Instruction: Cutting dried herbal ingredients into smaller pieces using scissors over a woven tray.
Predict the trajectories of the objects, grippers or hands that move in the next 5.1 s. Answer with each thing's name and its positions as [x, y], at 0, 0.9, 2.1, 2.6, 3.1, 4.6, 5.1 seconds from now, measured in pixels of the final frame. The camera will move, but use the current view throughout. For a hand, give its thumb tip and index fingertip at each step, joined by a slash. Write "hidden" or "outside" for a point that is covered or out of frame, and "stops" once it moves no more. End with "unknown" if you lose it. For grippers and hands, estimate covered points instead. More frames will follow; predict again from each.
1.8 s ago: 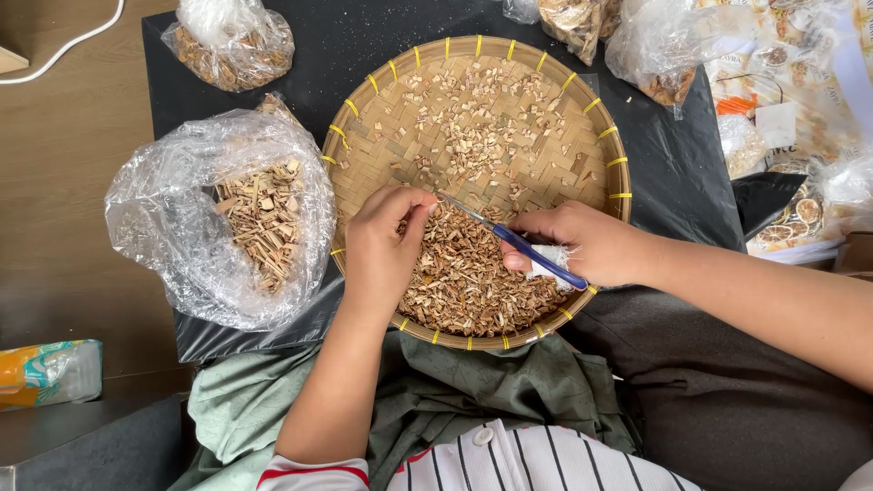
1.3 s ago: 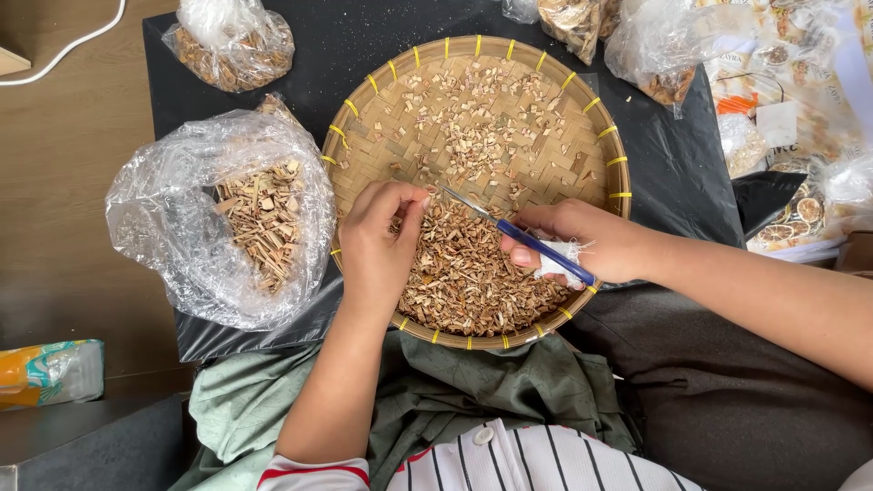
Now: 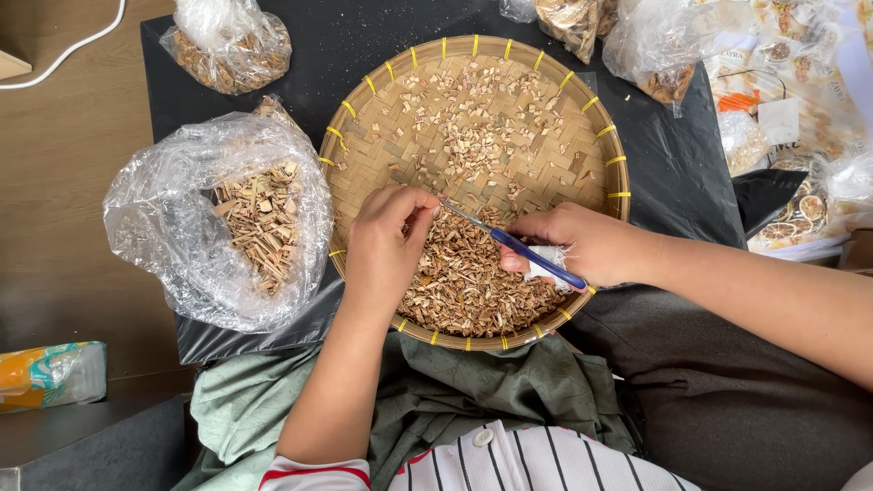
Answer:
blue-handled scissors: [506, 239] [507, 234] [509, 223] [515, 218] [510, 216] [506, 231] [506, 233]
left hand: [433, 209]/[433, 208] [419, 206]/[417, 200] [404, 201]/[425, 162] [400, 213]/[400, 208] [241, 230]/[254, 213] [444, 220]/[445, 215] [440, 218]/[441, 215]
right hand: [506, 262]/[509, 254] [508, 258]/[507, 250] [504, 248]/[505, 238] [507, 256]/[503, 182] [510, 258]/[497, 186] [507, 270]/[504, 216] [507, 269]/[502, 222]

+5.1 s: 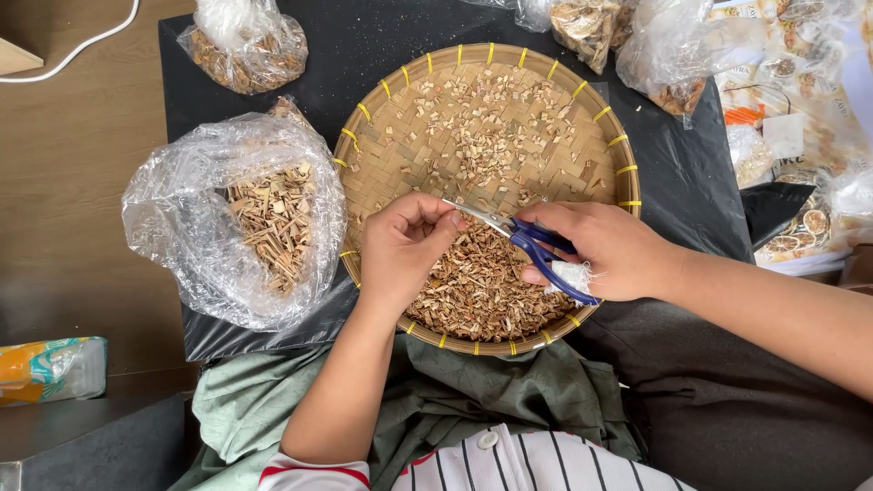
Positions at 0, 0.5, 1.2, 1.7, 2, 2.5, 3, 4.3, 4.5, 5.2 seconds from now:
left hand: [456, 220]/[457, 217] [453, 211]/[453, 213] [443, 208]/[443, 215] [451, 211]/[450, 219] [448, 212]/[449, 217] [443, 206]/[442, 213] [450, 207]/[447, 219] [412, 223]/[423, 200] [279, 214]/[293, 194] [269, 251]/[266, 246]
right hand: [522, 271]/[517, 226] [520, 258]/[520, 245] [521, 247]/[535, 259] [514, 255]/[531, 260] [520, 251]/[534, 264] [519, 247]/[543, 266] [518, 253]/[540, 265] [525, 247]/[527, 250] [527, 250]/[528, 251] [549, 266]/[521, 251]

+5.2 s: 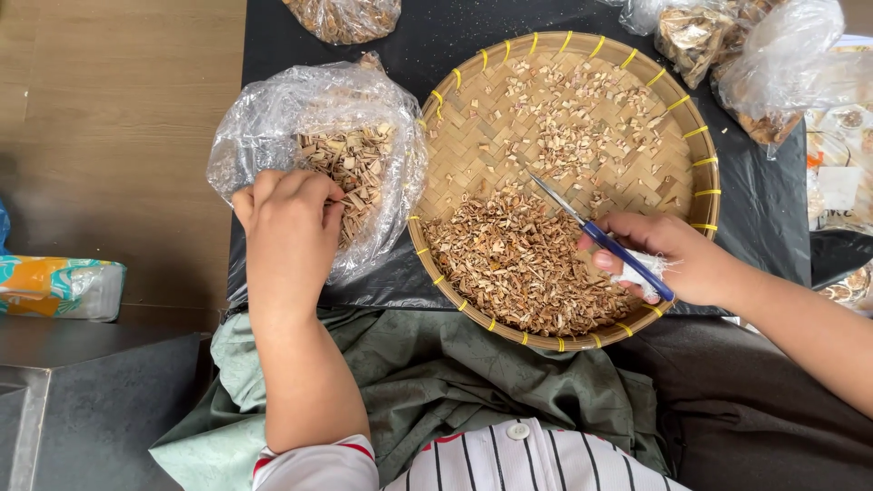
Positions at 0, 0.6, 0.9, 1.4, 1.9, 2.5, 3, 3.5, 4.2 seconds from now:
dried herb piece: hidden [341, 190] [386, 189] [536, 188] [540, 190] [534, 187] [533, 189] [534, 180] [534, 191]
left hand: [337, 208]/[337, 202] [336, 208]/[331, 176] [387, 195]/[381, 187] [531, 201]/[530, 194] [538, 202]/[536, 195] [525, 200]/[529, 199] [523, 202]/[525, 201] [521, 187]/[528, 191] [522, 198]/[529, 200]
right hand: [611, 270]/[583, 251] [603, 270]/[581, 255] [592, 270]/[582, 260] [601, 274]/[585, 248] [594, 265]/[584, 249] [595, 231]/[592, 259] [595, 236]/[594, 261] [603, 236]/[593, 260] [595, 245]/[593, 261]

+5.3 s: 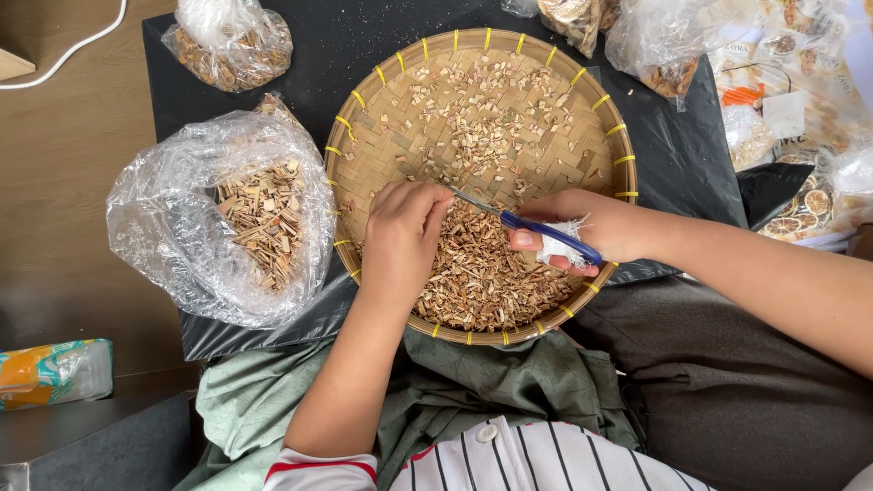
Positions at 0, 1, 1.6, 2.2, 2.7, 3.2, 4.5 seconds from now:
left hand: [446, 200]/[449, 202] [445, 198]/[446, 202] [444, 201]/[443, 205] [434, 196]/[432, 198] [417, 206]/[437, 178] [276, 240]/[268, 234] [428, 220]/[429, 209]
right hand: [512, 240]/[528, 254] [514, 239]/[527, 257] [512, 245]/[528, 258] [511, 228]/[519, 243] [514, 233]/[516, 241] [512, 241]/[514, 246] [520, 274]/[508, 244]

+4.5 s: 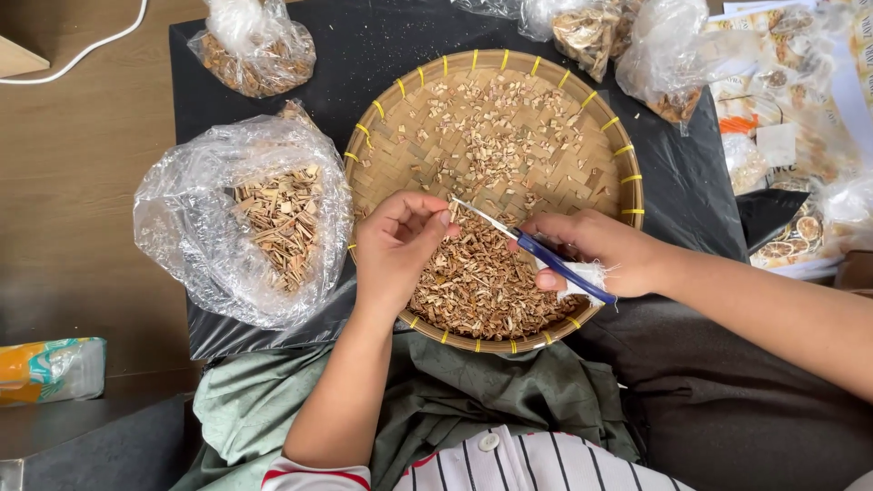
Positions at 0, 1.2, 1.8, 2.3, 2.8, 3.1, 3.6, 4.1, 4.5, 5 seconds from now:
right hand: [534, 278]/[521, 250] [524, 270]/[531, 262] [527, 276]/[528, 262] [526, 272]/[534, 266] [527, 269]/[530, 257] [529, 272]/[524, 255] [527, 278]/[523, 254] [525, 280]/[528, 258] stops

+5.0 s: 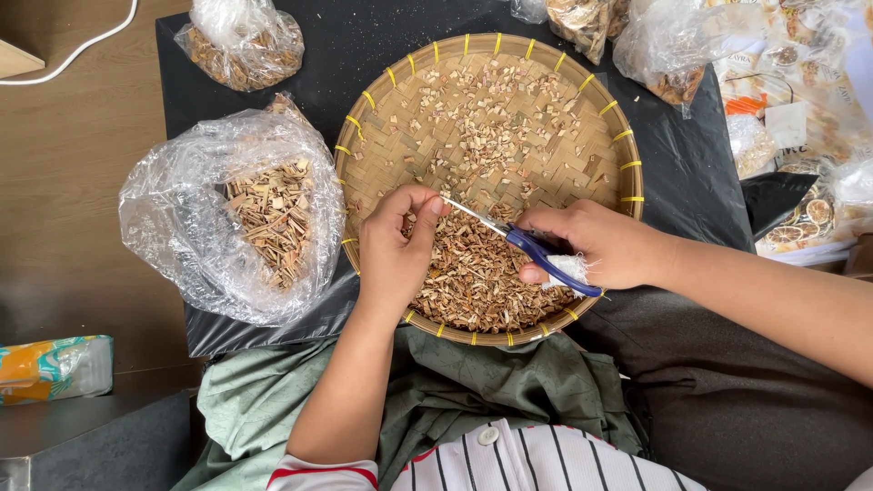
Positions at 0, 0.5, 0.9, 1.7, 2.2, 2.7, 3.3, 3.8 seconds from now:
blue-handled scissors: [518, 239] [520, 236] [520, 236] [521, 219] [523, 223] [521, 226] [524, 242] [523, 244]
left hand: [437, 201]/[446, 210] [444, 203]/[447, 214] [445, 206]/[443, 216] [410, 223]/[435, 183] [268, 244]/[273, 217] [278, 235]/[274, 233] [442, 235]/[442, 230] [445, 234]/[449, 231]
right hand: [520, 277]/[523, 253] [519, 267]/[526, 255] [520, 267]/[529, 255] [520, 248]/[518, 232] [537, 261]/[515, 238] [526, 260]/[519, 244] [524, 278]/[513, 249] [526, 284]/[513, 249]

